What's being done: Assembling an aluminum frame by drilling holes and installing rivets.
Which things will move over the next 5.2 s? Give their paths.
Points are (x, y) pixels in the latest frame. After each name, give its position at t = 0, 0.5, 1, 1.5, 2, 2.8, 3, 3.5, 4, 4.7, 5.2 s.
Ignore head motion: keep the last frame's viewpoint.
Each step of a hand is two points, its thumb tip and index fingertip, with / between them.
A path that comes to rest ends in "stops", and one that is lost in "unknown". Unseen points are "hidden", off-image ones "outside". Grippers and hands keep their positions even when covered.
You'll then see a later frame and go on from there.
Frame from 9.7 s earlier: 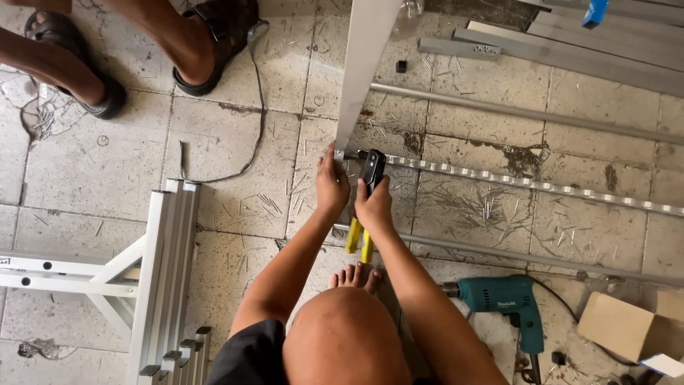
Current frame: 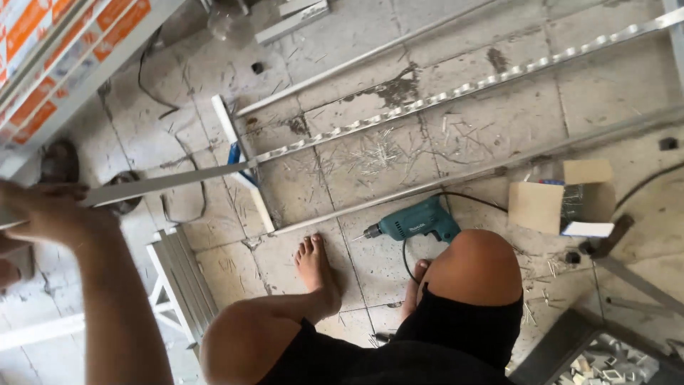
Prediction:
aluminum rack frame: (353, 128) (290, 168) (273, 184) (259, 176) (252, 184) (262, 193) (262, 191) (219, 199) (271, 178) (279, 176) (363, 151)
left hand: (4, 189)/(31, 195) outside/(32, 226) (141, 194)/(126, 195) (150, 207)/(142, 211) (126, 214)/(123, 221) (136, 219)/(135, 228) (137, 218)/(135, 227) (140, 211)/(136, 222) (148, 209)/(143, 218) (156, 208)/(152, 215) (141, 184)/(148, 197)

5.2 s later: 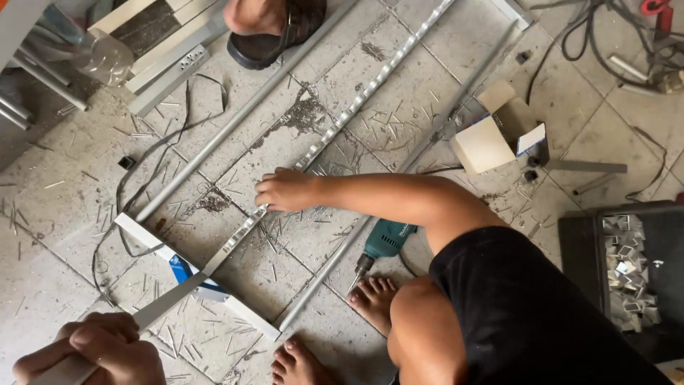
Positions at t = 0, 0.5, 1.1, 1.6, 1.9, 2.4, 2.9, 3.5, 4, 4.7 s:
aluminum rack frame: (310, 157) (301, 175) (232, 225) (230, 238) (190, 297) (225, 251) (226, 243) (228, 241) (232, 238) (249, 221)
left hand: (62, 322)/(80, 339) (75, 289)/(65, 301) (42, 334)/(68, 340) (60, 328)/(72, 337) (59, 344)/(75, 348) (81, 339)/(98, 341) (99, 324)/(81, 340) (91, 325)/(76, 342) (104, 317)/(79, 340) (231, 309)/(173, 322)
right hand: (272, 210)/(264, 206) (269, 213)/(257, 201) (261, 203)/(253, 196) (261, 206)/(250, 202) (265, 244)/(237, 226) (311, 287)/(301, 289) (300, 277)/(296, 278) (297, 277)/(294, 279) (301, 279)/(296, 278) (301, 284)/(301, 280)

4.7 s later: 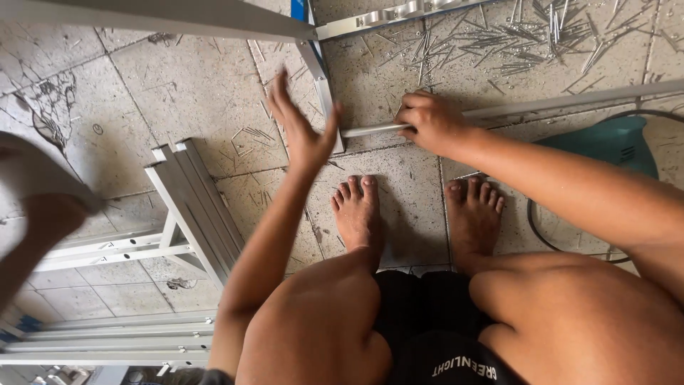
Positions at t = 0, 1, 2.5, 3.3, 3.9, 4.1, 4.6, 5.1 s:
aluminum rack frame: (401, 13) (399, 9) outside outside (387, 17) (366, 17) (368, 20) (407, 13)
left hand: (338, 101)/(281, 71) (353, 141)/(330, 120) (358, 122)/(340, 121) (359, 121)/(336, 112) (358, 120)/(311, 89) (350, 65)/(274, 44) (352, 31)/(266, 48) (353, 28)/(279, 51)
right hand: (402, 128)/(405, 123) (395, 126)/(398, 121) outside unknown

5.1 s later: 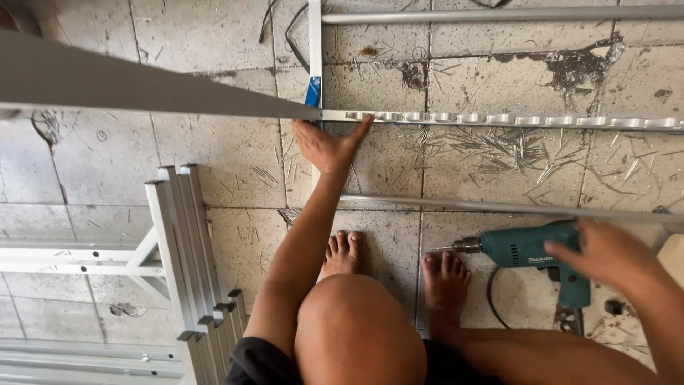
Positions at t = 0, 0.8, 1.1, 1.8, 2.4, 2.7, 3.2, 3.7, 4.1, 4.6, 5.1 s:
teal electric drill: (534, 248) (582, 270) (488, 187) (353, 129) (330, 102) (321, 106) (330, 104) (345, 113) (335, 113) (334, 117) (547, 206)
aluminum rack frame: (411, 118) (413, 124) (407, 123) (325, 114) (317, 116) (316, 118) (315, 117) (319, 119) (317, 120) (321, 122) (403, 125)
left hand: (369, 116)/(305, 117) (372, 119)/(315, 122) (376, 123)/(319, 119) (352, 130)/(314, 122) (366, 126)/(308, 118) (363, 124)/(304, 116) (361, 124)/(307, 119) (363, 130)/(308, 118) (358, 128)/(307, 117) (362, 129)/(308, 120) (363, 121)/(305, 110)
right hand: (543, 243)/(562, 230) (602, 303)/(612, 259) (507, 208)/(488, 131) (401, 143)/(366, 102) (378, 118)/(331, 66) (368, 117)/(321, 73) (384, 121)/(338, 72) (397, 133)/(355, 86) (386, 130)/(346, 82) (382, 129)/(338, 82) (569, 256)/(588, 194)

